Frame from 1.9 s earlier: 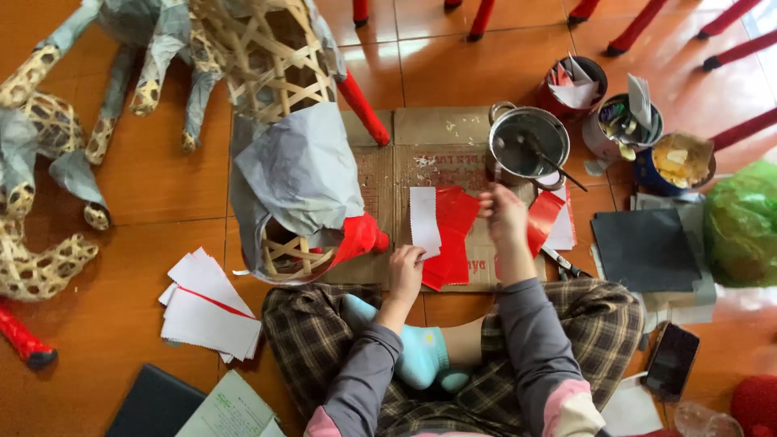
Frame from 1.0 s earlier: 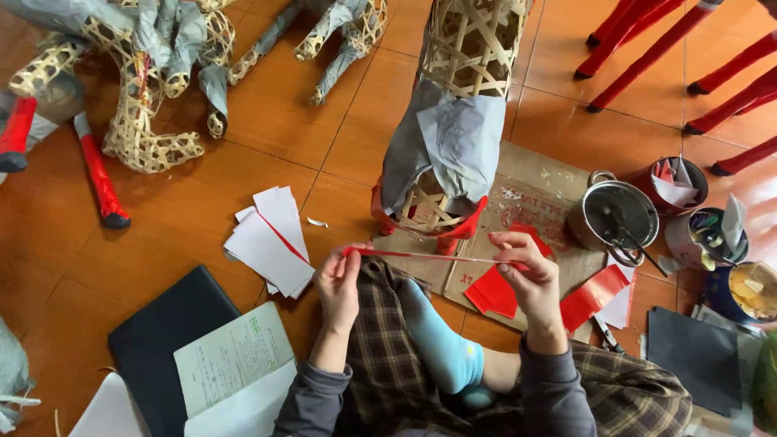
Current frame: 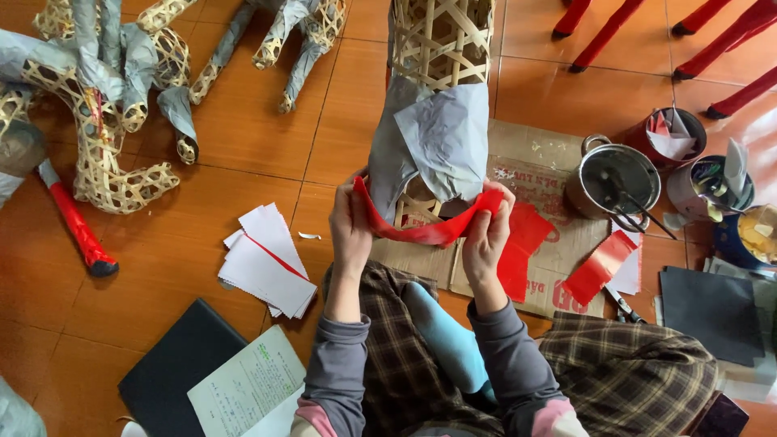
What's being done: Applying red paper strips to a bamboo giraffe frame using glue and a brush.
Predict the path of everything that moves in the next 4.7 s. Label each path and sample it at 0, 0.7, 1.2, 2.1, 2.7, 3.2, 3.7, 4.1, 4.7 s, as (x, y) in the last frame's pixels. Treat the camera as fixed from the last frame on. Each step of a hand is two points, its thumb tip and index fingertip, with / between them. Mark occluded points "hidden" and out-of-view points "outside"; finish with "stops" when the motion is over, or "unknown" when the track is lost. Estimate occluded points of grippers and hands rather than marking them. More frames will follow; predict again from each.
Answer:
stack of red paper strips with white backs: (520, 249) (520, 249) (520, 249) (520, 249) (520, 249) (520, 249) (518, 249) (519, 249) (539, 235)
left hand: (355, 188)/(371, 193) (363, 187)/(377, 191) (369, 188)/(377, 182) (380, 212)/(377, 169) (361, 207)/(368, 172) (489, 266)/(489, 258) (506, 264)/(500, 255) (512, 266)/(506, 256) (505, 253)/(486, 225)
right hand: (490, 204)/(479, 204) (493, 192)/(493, 167) (502, 179)/(505, 149) (478, 217)/(489, 168) (502, 202)/(494, 162) (507, 289)/(523, 283) (516, 258)/(527, 264) (521, 260)/(542, 256) (555, 231)/(557, 229)

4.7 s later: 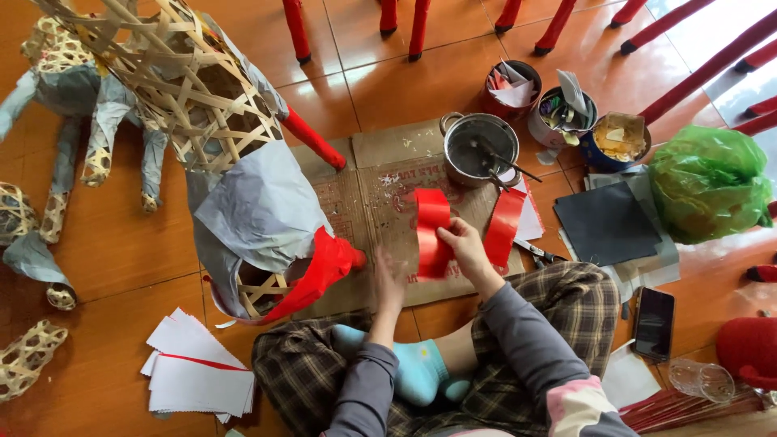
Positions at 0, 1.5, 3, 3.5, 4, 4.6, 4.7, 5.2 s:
stack of red paper strips with white backs: (433, 233) (410, 242) stops
thin glue brush: (495, 174) (468, 174) (423, 292) (424, 254) (401, 211) (466, 167) (476, 173) (499, 182)
left hand: (406, 267)/(379, 248) (397, 265)/(399, 258) (404, 279)/(407, 269) (428, 302)/(416, 278) (434, 304)/(415, 278) (418, 281)/(417, 270) (419, 275)/(415, 269) (398, 282)/(400, 279)
right hand: (436, 230)/(437, 227) (490, 190)/(481, 187) (458, 315)/(444, 308) (458, 277)/(447, 270) (423, 236)/(417, 229) (476, 191)/(471, 187) (481, 184)/(473, 190) (417, 286)/(402, 268)

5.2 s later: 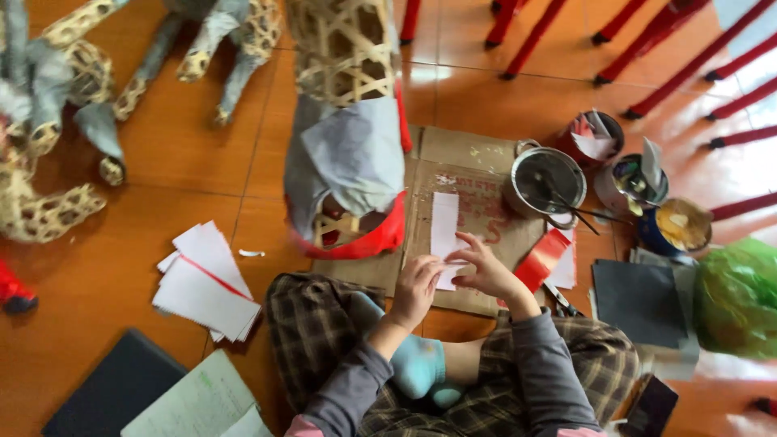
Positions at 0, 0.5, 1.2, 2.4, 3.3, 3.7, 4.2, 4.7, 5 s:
red paper strip: (444, 237) (352, 272) (328, 236) (338, 235) (332, 236) (340, 229) stops
thin glue brush: (573, 210) (573, 210) (573, 210) (573, 210) (573, 210) (573, 210) (573, 210) (548, 190) (531, 192)
left hand: (443, 270)/(446, 269) (261, 297)/(261, 294) (209, 242)/(230, 250) (267, 200)/(278, 194) (262, 233)/(268, 195) (257, 235)/(251, 207) (433, 273)/(440, 271) (439, 277)/(442, 275) (439, 282)/(440, 275)
right hand: (452, 282)/(445, 261) (435, 258)/(431, 256) (407, 231)/(398, 248) (390, 207)/(393, 174) (379, 240)/(392, 185) (413, 214)/(406, 182) (497, 226)/(493, 223) (569, 223)/(569, 214) (542, 217)/(537, 213)

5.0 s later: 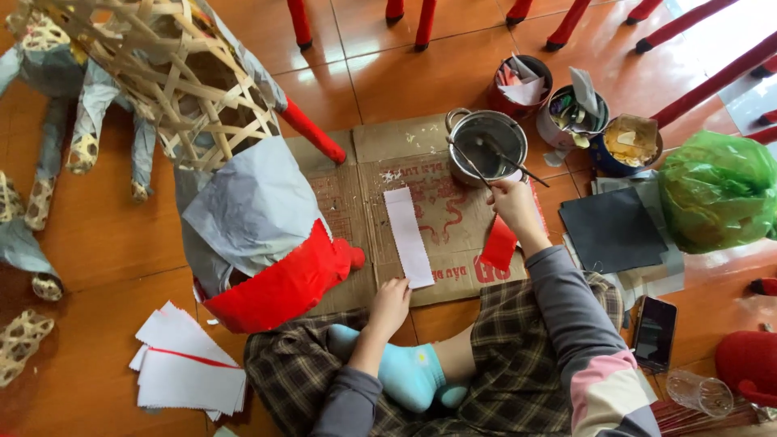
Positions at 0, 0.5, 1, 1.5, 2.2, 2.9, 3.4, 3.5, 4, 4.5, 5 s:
red paper strip: (408, 238) (408, 238) (408, 238) (408, 238) (408, 238) (408, 238) (403, 235) (401, 235) (381, 303) (274, 271) (266, 261)
thin glue brush: (471, 166) (423, 219) (451, 248) (456, 270) (433, 212) (451, 180) (491, 176) (479, 177) stops
left hand: (410, 290)/(409, 282) (414, 302)/(409, 278) (390, 286)/(395, 269) (400, 305)/(408, 276) (415, 306)/(411, 280) (413, 304)/(410, 281) (401, 276)/(405, 271) (397, 274)/(400, 269) (331, 365)/(332, 358) (103, 396)/(48, 385) (115, 353)/(104, 324)
right hand: (490, 189)/(484, 186) (453, 229)/(438, 224) (485, 241)/(476, 239) (485, 254)/(476, 255) (465, 226)/(454, 220) (459, 201)/(456, 186) (493, 194)/(487, 190) (459, 220)/(456, 207) (411, 298)/(406, 295) (325, 273)/(332, 298) (326, 247)/(333, 280)

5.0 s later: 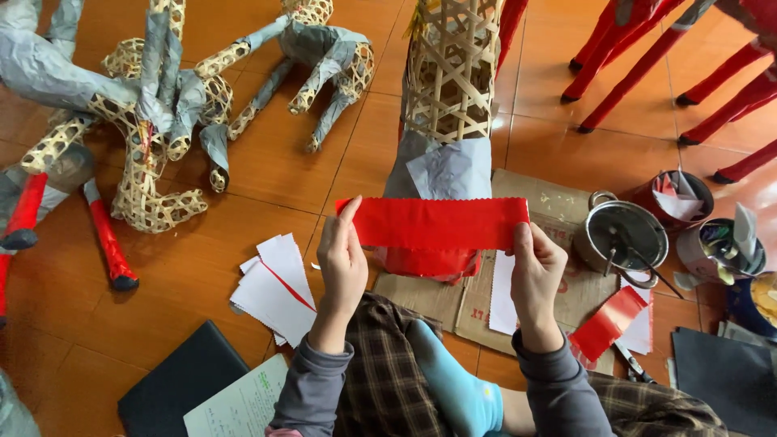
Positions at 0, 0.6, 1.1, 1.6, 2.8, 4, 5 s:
thin glue brush: (609, 259) (609, 259) (609, 259) (609, 259) (621, 250) (547, 265) (552, 333)
left hand: (349, 222)/(357, 199) (370, 220)/(373, 195) (367, 225)/(375, 196) (369, 222)/(376, 193) (415, 299)/(422, 298) (506, 310)/(503, 299) (488, 332)/(508, 313)
right hand: (523, 224)/(508, 254) (493, 223)/(484, 244) (483, 218)/(482, 194) (481, 239)/(481, 194) (604, 265)/(606, 268) (576, 285)/(567, 274) (592, 338)/(581, 333)

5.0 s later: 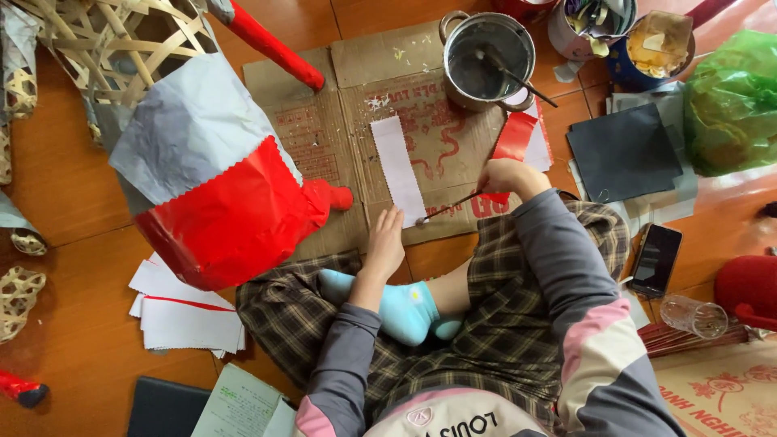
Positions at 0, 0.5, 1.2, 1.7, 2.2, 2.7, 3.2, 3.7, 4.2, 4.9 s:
red paper strip: (397, 171) (397, 171) (397, 171) (397, 171) (396, 168) (407, 178) (291, 244) (193, 177) (212, 170) (220, 162)
thin glue brush: (449, 208) (453, 194) (404, 141) (392, 140) (505, 107) stops
left hand: (389, 243)/(401, 213) (403, 246)/(404, 221) (404, 245)/(402, 221) (402, 243)/(401, 220) (395, 208)/(396, 210) (374, 227)/(375, 222) (148, 408)/(152, 405) (19, 293)/outside (90, 255)/(69, 213) (92, 242)/(97, 198)
right hand: (486, 192)/(476, 192) (490, 178)/(482, 178) (439, 158)/(427, 149) (424, 158)/(410, 148) (497, 100)/(475, 101) (423, 164)/(429, 154) (356, 201)/(356, 198) (246, 176)/(206, 154) (247, 174)/(203, 148) (236, 174)/(221, 129)

